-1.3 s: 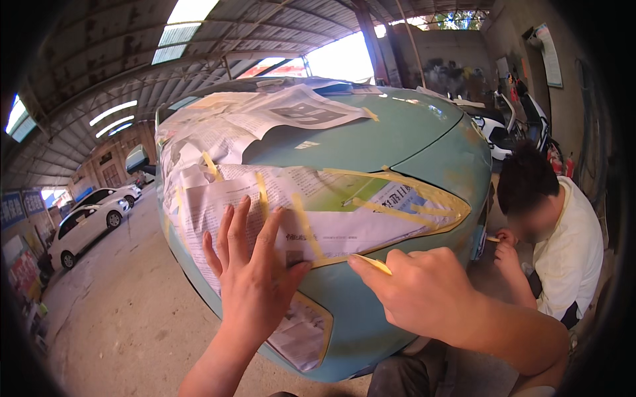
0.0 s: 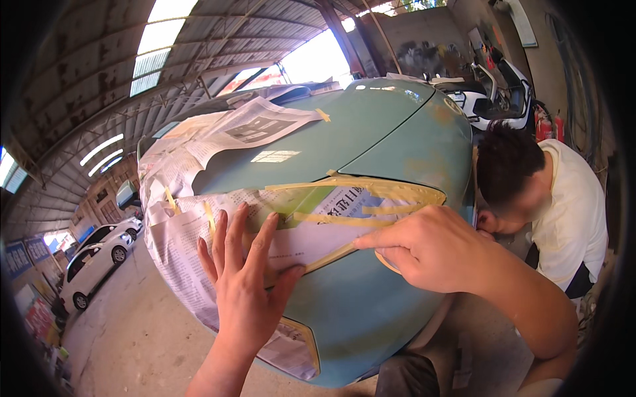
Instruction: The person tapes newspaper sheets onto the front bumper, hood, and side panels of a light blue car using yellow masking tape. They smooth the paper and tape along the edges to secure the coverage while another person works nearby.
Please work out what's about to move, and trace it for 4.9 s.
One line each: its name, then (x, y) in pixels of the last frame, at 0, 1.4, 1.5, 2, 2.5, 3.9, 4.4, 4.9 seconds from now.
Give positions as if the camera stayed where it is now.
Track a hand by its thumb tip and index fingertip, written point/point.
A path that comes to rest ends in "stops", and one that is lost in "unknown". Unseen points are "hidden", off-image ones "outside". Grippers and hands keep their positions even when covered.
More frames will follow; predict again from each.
yellow masking tape roll: (390, 262) (423, 215) (423, 215) (448, 214) (454, 213) (487, 238) (396, 365) hidden
left hand: (288, 272)/(271, 221) (351, 232)/(334, 166) (360, 227)/(342, 163) unknown
right hand: (390, 249)/(368, 246) (411, 219)/(433, 219) (410, 219)/(432, 218) (432, 208)/(455, 213) (440, 207)/(464, 211) (477, 215)/(491, 228) (391, 361)/(407, 370) (361, 387)/(368, 389)

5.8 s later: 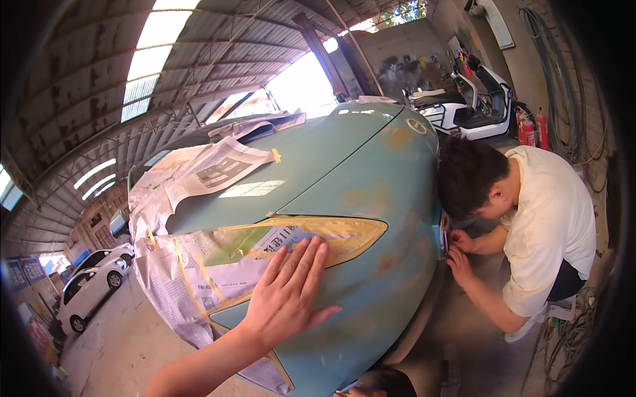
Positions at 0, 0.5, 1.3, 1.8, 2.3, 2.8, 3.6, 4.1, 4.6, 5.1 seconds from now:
yellow masking tape roll: hidden hidden (347, 395) (351, 396) (353, 394) (355, 379) (332, 368) (340, 366) (366, 318) (350, 272)
left hand: (337, 305)/(321, 250) (302, 299)/(291, 253) (374, 295)/(365, 244) (317, 316)/(309, 273) (283, 335)/(259, 293) (278, 388)/(266, 359) (316, 379)/(314, 372) (317, 370)/(309, 365) (310, 315)/(302, 316) (296, 274)/(292, 278)
right hand: (338, 396)/outside (339, 394)/(348, 396) (337, 396)/outside (341, 396)/outside (344, 396)/outside (361, 376)/(361, 369) (316, 383)/(324, 364) (347, 373)/(335, 363) (373, 330)/(348, 322) (353, 282)/(351, 273)

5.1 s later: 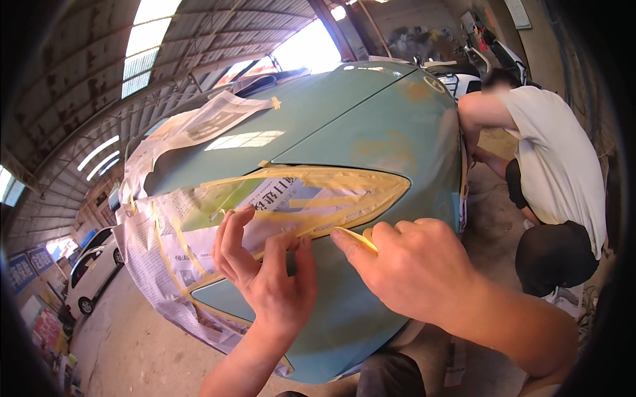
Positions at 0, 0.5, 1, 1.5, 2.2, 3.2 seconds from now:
yellow masking tape roll: (364, 241) (364, 233) (405, 245) (414, 213) (430, 235) (429, 167)
left hand: (295, 243)/(289, 247) (283, 252)/(275, 238) (333, 287)/(320, 233) (337, 286)/(319, 232) (366, 257)/(367, 217) (277, 373)/(266, 348)
right hand: (366, 254)/(365, 242) (378, 249)/(350, 233) (388, 245)/(390, 238) (398, 210)/(426, 215) (435, 218)/(449, 244) (365, 221)/(412, 120)

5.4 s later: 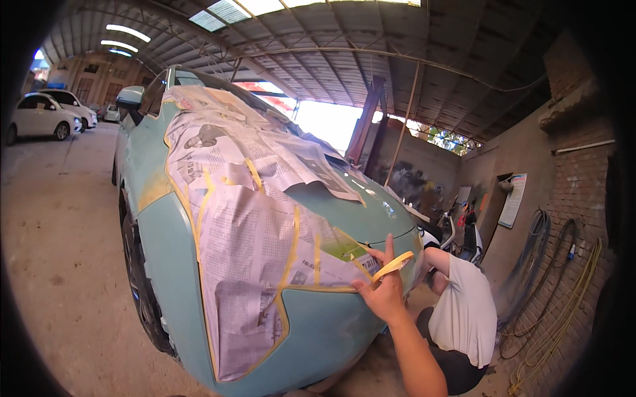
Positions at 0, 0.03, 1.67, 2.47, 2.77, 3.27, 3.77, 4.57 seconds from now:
yellow masking tape roll: (393, 266) (393, 265) (355, 289) (356, 280) (357, 283) (355, 287) stops
left hand: outside outside outside (233, 377)/(217, 352) (238, 355)/(220, 326) (233, 334)/(216, 303) (226, 332)/(216, 303) (224, 340)/(219, 311)
right hand: (349, 284)/(389, 238) (350, 283)/(390, 238) (311, 292)/(340, 252) (325, 282)/(343, 250) (324, 284)/(343, 252) stops

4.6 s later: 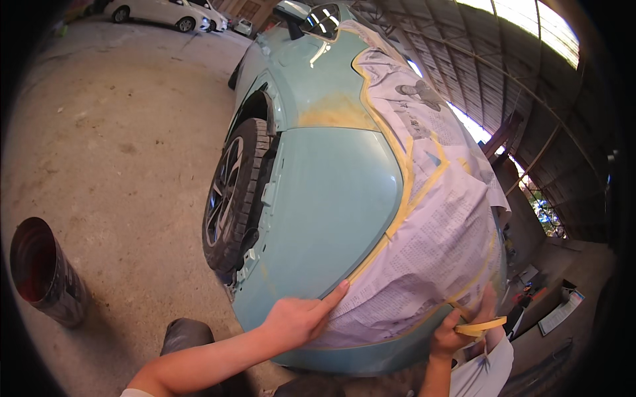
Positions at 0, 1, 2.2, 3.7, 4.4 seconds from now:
left hand: (322, 312)/(345, 284) (295, 328)/(320, 305) (285, 360)/(262, 341) (266, 335)/(273, 338) (265, 338)/(271, 333)
right hand: (456, 309)/(491, 289) (460, 308)/(492, 288) (462, 306)/(499, 291) (445, 307)/(477, 291) (445, 308)/(478, 291)

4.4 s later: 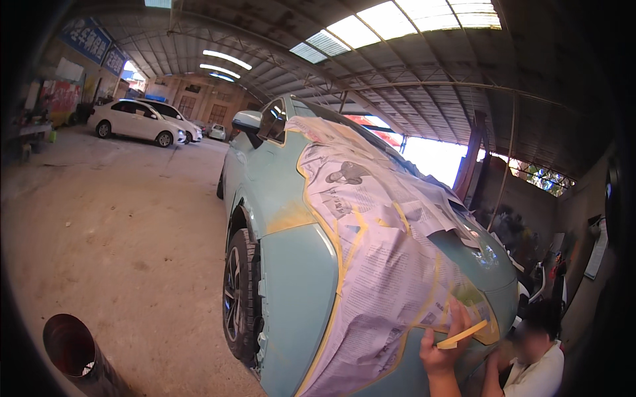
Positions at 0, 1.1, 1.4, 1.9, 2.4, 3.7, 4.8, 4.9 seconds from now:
yellow masking tape roll: (463, 334) hidden hidden (496, 251) (453, 212) (451, 205) (568, 51) hidden
newspaper sheet: hidden (448, 196) (448, 196) (448, 196) (448, 196) (442, 192) (530, 97) (529, 108)
left hand: outside outside outside outside (216, 393)/(200, 393) (182, 371)/(173, 372) (436, 156)/(436, 156) (436, 132)/(436, 136)
right hand: (427, 330)/(455, 304) (411, 377)/(423, 362) (431, 383)/(444, 351) (477, 253)/(491, 234) (445, 218)/(447, 199) (443, 205)/(447, 210) (564, 53)/(565, 60) (573, 66)/(576, 75)

